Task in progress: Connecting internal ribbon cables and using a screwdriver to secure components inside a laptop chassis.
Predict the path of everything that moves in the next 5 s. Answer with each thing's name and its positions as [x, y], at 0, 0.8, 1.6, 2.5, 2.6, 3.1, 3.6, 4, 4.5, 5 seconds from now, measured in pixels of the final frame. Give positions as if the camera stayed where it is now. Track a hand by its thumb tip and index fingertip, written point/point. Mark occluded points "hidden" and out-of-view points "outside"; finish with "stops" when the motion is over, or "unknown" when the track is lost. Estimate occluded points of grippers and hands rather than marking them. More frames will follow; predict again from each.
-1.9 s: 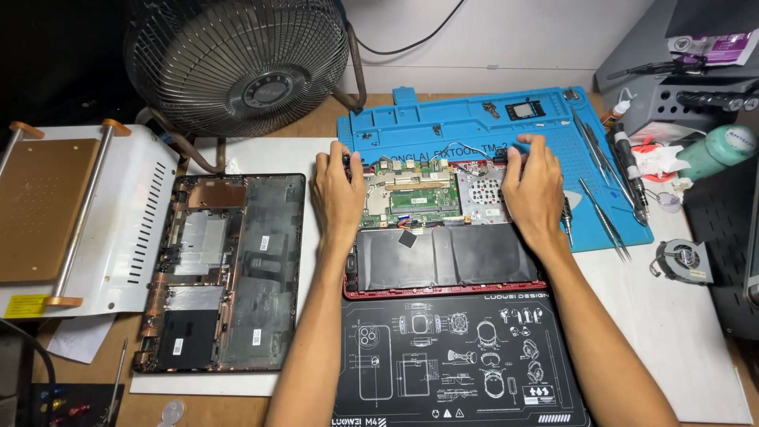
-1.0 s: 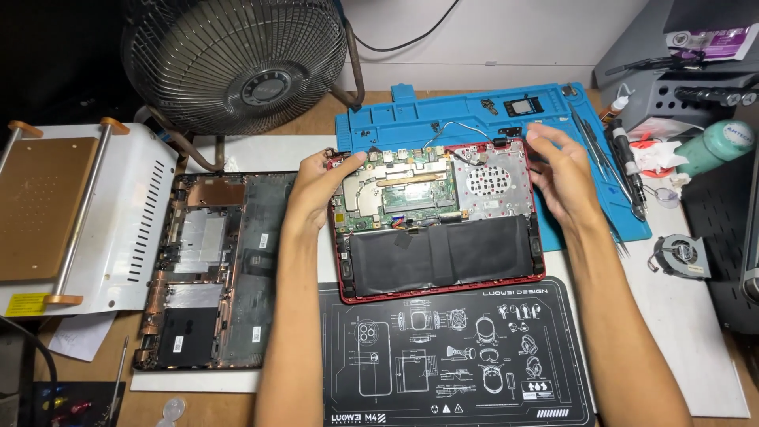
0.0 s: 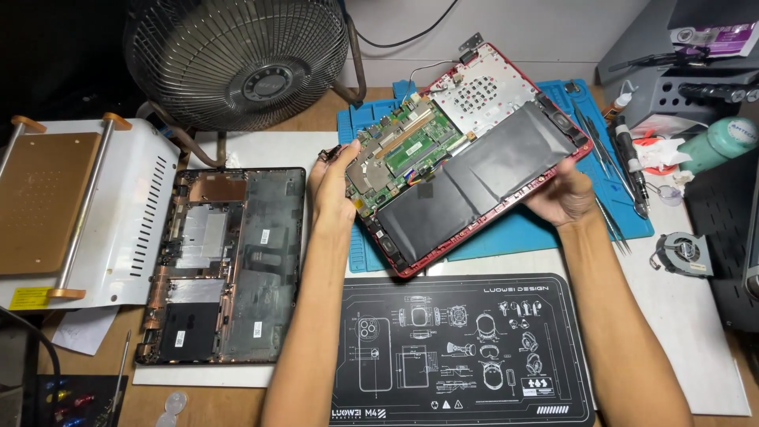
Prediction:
open red laptop chassis with motherboard and battery: [457, 160] [469, 174] [459, 207] [428, 154] [425, 162] [429, 184] [428, 191] [439, 189] [445, 193] [448, 195]
left hand: [357, 142]/[347, 148] [327, 129]/[389, 150] [396, 163]/[397, 154] [366, 200]/[343, 182] [386, 198]/[354, 177] [355, 230]/[349, 232] [332, 226]/[332, 225] [352, 225]/[346, 227] [361, 232]/[349, 226] [363, 238]/[352, 232]
right hand: [565, 151]/[518, 126] [539, 140]/[530, 130] [531, 126]/[489, 134] [577, 125]/[528, 105] [531, 139]/[517, 119] [517, 139]/[512, 124] [511, 143]/[514, 125] [524, 135]/[538, 121] [505, 145]/[524, 124] [505, 151]/[522, 123]

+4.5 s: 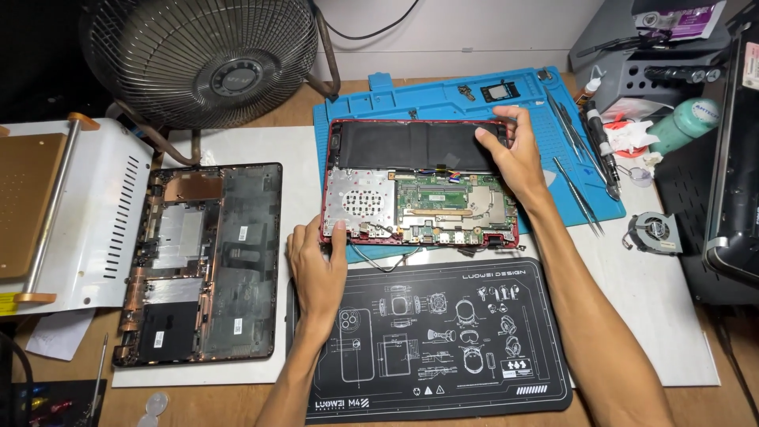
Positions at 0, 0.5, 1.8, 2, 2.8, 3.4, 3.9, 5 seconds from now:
left hand: [336, 223]/[325, 217] [339, 229]/[328, 224] [308, 239]/[325, 229] [306, 250]/[333, 235] [317, 248]/[339, 246] [312, 255]/[339, 236] [328, 243]/[338, 229] [332, 240]/[345, 224]
right hand: [478, 132]/[496, 110] [478, 138]/[493, 109] [374, 213]/[365, 210] [347, 268]/[347, 250] [343, 259]/[349, 253] [347, 246]/[346, 245] [364, 255]/[350, 247] [400, 233]/[382, 218]

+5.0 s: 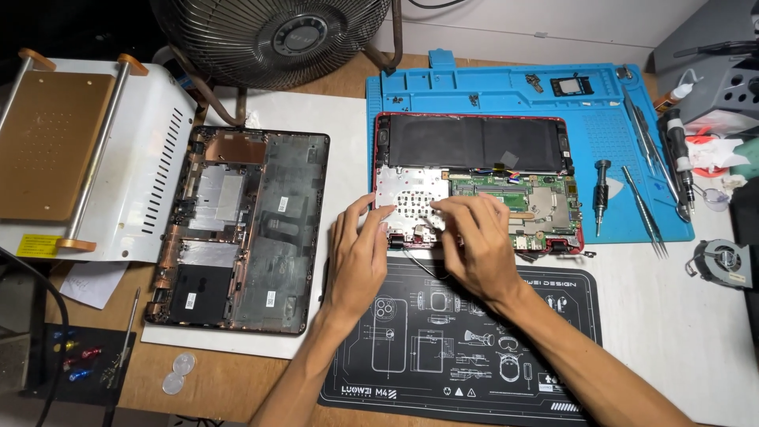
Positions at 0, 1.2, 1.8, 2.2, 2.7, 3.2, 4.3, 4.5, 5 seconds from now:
left hand: [380, 226]/[395, 211] [382, 244]/[400, 250] [389, 256]/[407, 248] [387, 256]/[408, 248] [389, 253]/[409, 248] [394, 251]/[409, 251] [395, 255]/[416, 252] stops
right hand: [448, 228]/[433, 209] [432, 250]/[435, 246] [437, 245]/[438, 244] [438, 243]/[439, 245] [436, 246]/[437, 246] [437, 246]/[437, 246] [447, 245]/[448, 244] [466, 238]/[471, 239] [455, 244]/[454, 243]

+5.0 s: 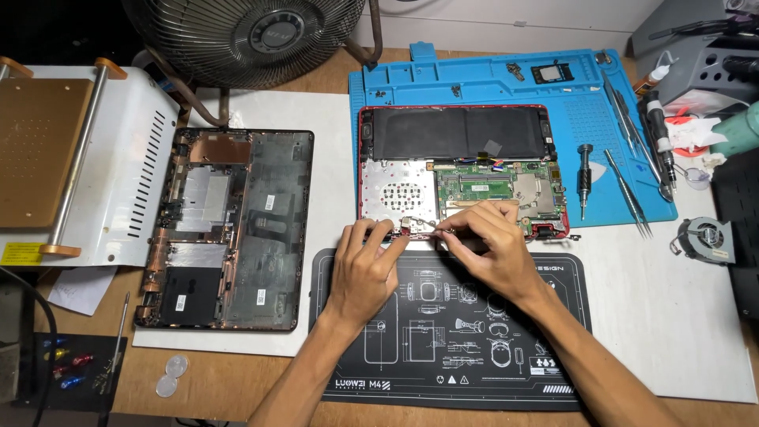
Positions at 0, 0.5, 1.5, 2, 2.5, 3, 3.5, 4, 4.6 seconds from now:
left hand: [383, 248]/[406, 244] [383, 247]/[405, 245] [384, 245]/[406, 244] [389, 244]/[405, 245] [394, 237]/[402, 224] [404, 236]/[409, 222] [406, 227]/[404, 219] [441, 224]/[437, 223] [452, 239]/[454, 235]
right hand: [442, 233]/[441, 232] [443, 244]/[439, 243] [440, 234]/[436, 239] [439, 232]/[435, 233] [441, 234]/[436, 233] [441, 235]/[437, 234] [440, 234]/[439, 234] [442, 235]/[445, 233] [444, 233]/[438, 214]

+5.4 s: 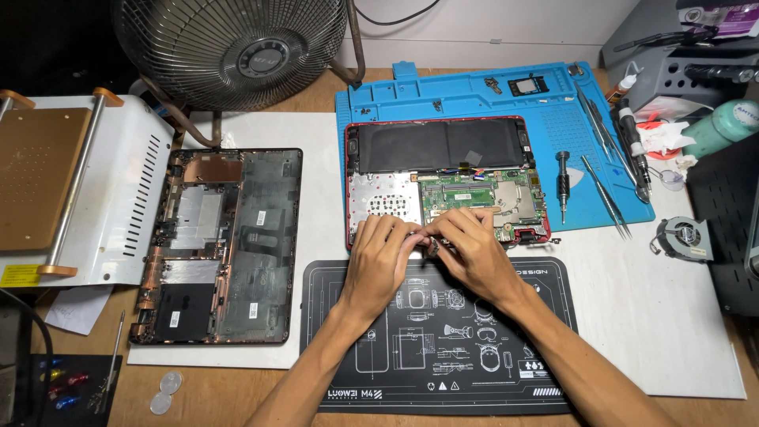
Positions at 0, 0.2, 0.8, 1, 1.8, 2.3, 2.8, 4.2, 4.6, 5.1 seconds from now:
left hand: [419, 237]/[418, 234] [419, 237]/[417, 233] [421, 242]/[412, 241] [421, 241]/[412, 243] [419, 241]/[417, 242] [421, 241]/[419, 241] [419, 239]/[422, 235] [412, 233]/[415, 215] [413, 252]/[429, 230] [398, 243]/[403, 234]
right hand: [431, 242]/[428, 238] [433, 241]/[426, 238] [441, 227]/[438, 225] [441, 226]/[438, 224] [440, 225]/[436, 223] [439, 224]/[436, 223] [439, 225]/[437, 222] [432, 234]/[424, 225] [435, 238]/[426, 234] [428, 241]/[416, 232]

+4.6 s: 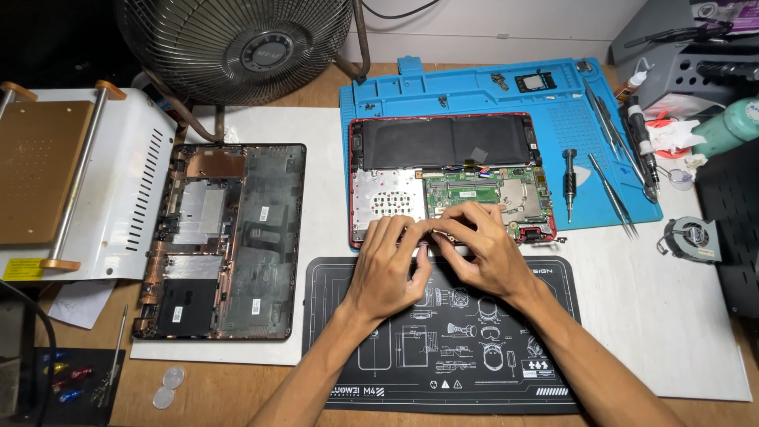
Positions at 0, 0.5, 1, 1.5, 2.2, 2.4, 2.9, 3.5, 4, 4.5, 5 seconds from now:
left hand: [418, 250]/[434, 228] [403, 240]/[408, 231] [396, 245]/[406, 242] [394, 246]/[402, 247] [400, 244]/[407, 237] [397, 243]/[407, 239] [388, 245]/[407, 241] [417, 253]/[428, 250] [416, 244]/[421, 230] [384, 234]/[393, 241] [363, 233]/[367, 220]
right hand: [439, 236]/[431, 232] [432, 239]/[421, 230] [432, 237]/[422, 227] [431, 237]/[421, 227] [431, 237]/[423, 228] [430, 239]/[423, 229] [426, 240]/[420, 230] [425, 239]/[420, 232] [434, 241]/[430, 236] [437, 236]/[430, 231] [423, 248]/[422, 230]

